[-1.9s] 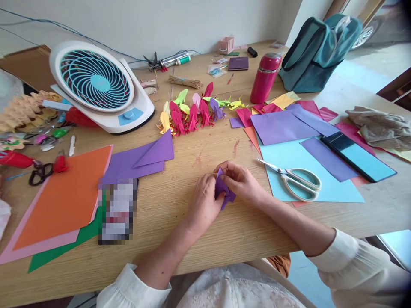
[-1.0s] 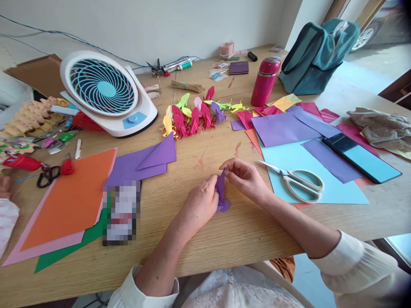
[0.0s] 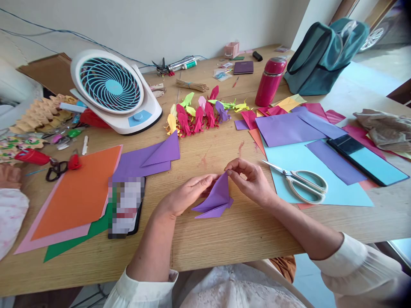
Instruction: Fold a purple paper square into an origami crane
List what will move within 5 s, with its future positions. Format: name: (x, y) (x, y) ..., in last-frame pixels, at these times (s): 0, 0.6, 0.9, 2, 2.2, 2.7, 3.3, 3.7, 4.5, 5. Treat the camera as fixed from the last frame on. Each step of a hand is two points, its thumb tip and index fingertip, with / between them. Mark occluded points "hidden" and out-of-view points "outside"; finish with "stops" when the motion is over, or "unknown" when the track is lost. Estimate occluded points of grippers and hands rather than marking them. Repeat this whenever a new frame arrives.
folded purple origami paper: (217, 197) (213, 204) (214, 206) (213, 203) (213, 204) (214, 204) (215, 205) (220, 203) (226, 208) (222, 203)
left hand: (215, 177)/(224, 179) (226, 182)/(234, 189) (230, 184)/(235, 193) (227, 182)/(233, 189) (228, 182)/(232, 192) (228, 178)/(228, 194) (230, 181)/(230, 195) (233, 196)/(238, 190) (228, 198)/(230, 194) (220, 200)/(221, 205)
right hand: (228, 171)/(228, 175) (225, 173)/(227, 178) (225, 172)/(227, 179) (226, 173)/(226, 176) (225, 173)/(227, 177) (224, 176)/(226, 176) (226, 176)/(230, 182) (230, 172)/(234, 179) (223, 204)/(221, 205) (226, 217)/(222, 218)

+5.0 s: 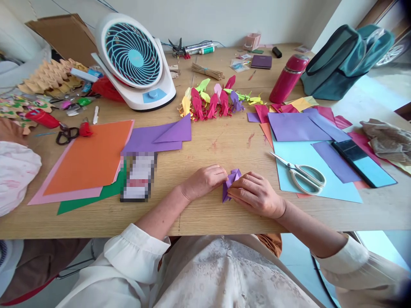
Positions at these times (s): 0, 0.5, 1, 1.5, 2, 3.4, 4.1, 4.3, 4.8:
folded purple origami paper: (230, 182) (231, 183) (232, 183) (232, 182) (232, 198) (234, 156) (232, 158) (230, 160) (232, 164)
left hand: (228, 180)/(227, 185) (224, 184)/(227, 187) (224, 183)/(227, 184) (226, 187)/(226, 184) (228, 191)/(226, 180) (220, 155)/(222, 155) (220, 152)/(215, 156) (221, 153)/(216, 154) (228, 160)/(224, 158)
right hand: (233, 194)/(229, 194) (233, 197)/(227, 199) (231, 201)/(227, 202) (229, 205)/(228, 206) (234, 185)/(234, 184) (244, 149)/(243, 152) (241, 155)/(240, 156) (238, 159)/(235, 160) (237, 160)/(236, 161)

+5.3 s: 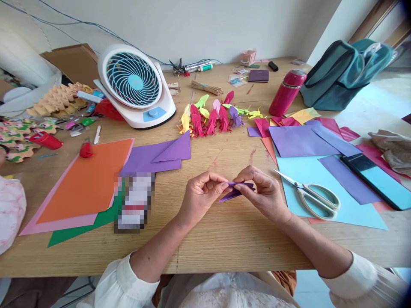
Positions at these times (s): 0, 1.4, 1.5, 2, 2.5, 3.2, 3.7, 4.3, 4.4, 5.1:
folded purple origami paper: (234, 191) (237, 187) (236, 185) (231, 191) (229, 195) (230, 191) (232, 191) (237, 186) (239, 185) (241, 171)
right hand: (236, 185)/(234, 186) (236, 182)/(235, 183) (238, 180)/(237, 180) (235, 188)/(232, 188) (234, 187)/(233, 187) (239, 184)/(239, 186) (242, 185)/(243, 187) (245, 178)/(247, 182) (246, 176)/(248, 180) (236, 178)/(238, 183)

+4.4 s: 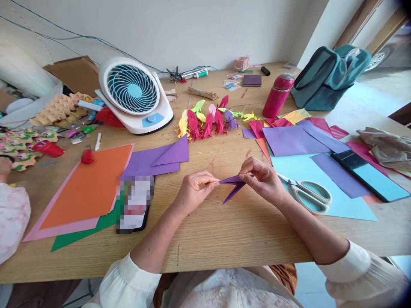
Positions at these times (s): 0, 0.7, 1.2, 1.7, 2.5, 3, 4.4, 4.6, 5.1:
folded purple origami paper: (234, 184) (236, 170) (234, 174) (233, 181) (229, 185) (230, 185) (233, 172) (237, 169) (230, 175)
left hand: (219, 182)/(222, 186) (223, 181)/(224, 187) (229, 188)/(225, 195) (232, 194)/(225, 202) (232, 189)/(223, 200) (234, 192)/(227, 203) (234, 193)/(234, 199) (238, 202)/(236, 203) (234, 194)/(224, 200)
right hand: (240, 175)/(242, 179) (231, 177)/(234, 181) (230, 183)/(231, 184) (232, 178)/(234, 189) (228, 180)/(228, 188) (229, 179)/(232, 183) (231, 175)/(236, 182) (234, 172)/(240, 180) (229, 181)/(231, 185)

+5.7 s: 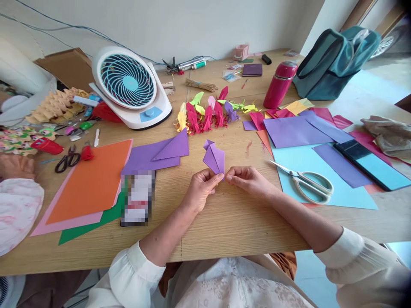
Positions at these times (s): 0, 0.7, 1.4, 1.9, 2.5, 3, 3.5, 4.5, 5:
folded purple origami paper: (215, 159) (212, 162) (215, 169) (212, 172) (221, 178) (213, 172) (213, 173) (214, 179) (220, 185)
left hand: (227, 175)/(217, 183) (225, 174)/(216, 181) (217, 167)/(201, 183) (214, 165)/(206, 177) (225, 171)/(215, 183) (214, 165)/(203, 178) (213, 164)/(202, 177) (212, 163)/(201, 178) (222, 172)/(214, 183)
right hand: (225, 178)/(227, 183) (221, 186)/(225, 188) (221, 189)/(230, 192) (221, 190)/(230, 193) (220, 191)/(232, 195) (220, 192)/(227, 198) (222, 198)/(235, 198) (223, 205)/(236, 206) (229, 180)/(228, 176)

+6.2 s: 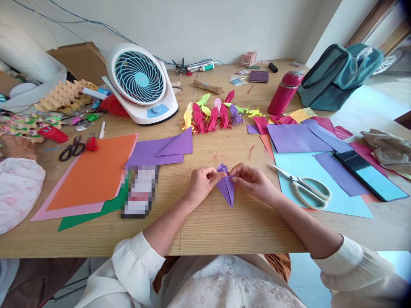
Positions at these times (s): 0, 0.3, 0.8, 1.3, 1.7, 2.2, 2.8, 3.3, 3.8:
left hand: (229, 172)/(213, 183) (226, 170)/(214, 181) (222, 170)/(218, 179) (222, 177)/(223, 180) (225, 190)/(230, 187) (228, 192)/(228, 188) (228, 189)/(228, 189) (228, 189)/(227, 188) (223, 192)/(227, 191)
right hand: (232, 179)/(230, 177) (233, 181)/(227, 176) (236, 181)/(228, 173) (233, 189)/(228, 188) (235, 191)/(230, 189) (235, 190)/(232, 191) (233, 193)/(229, 191) (233, 186)/(233, 189) (232, 185)/(233, 185)

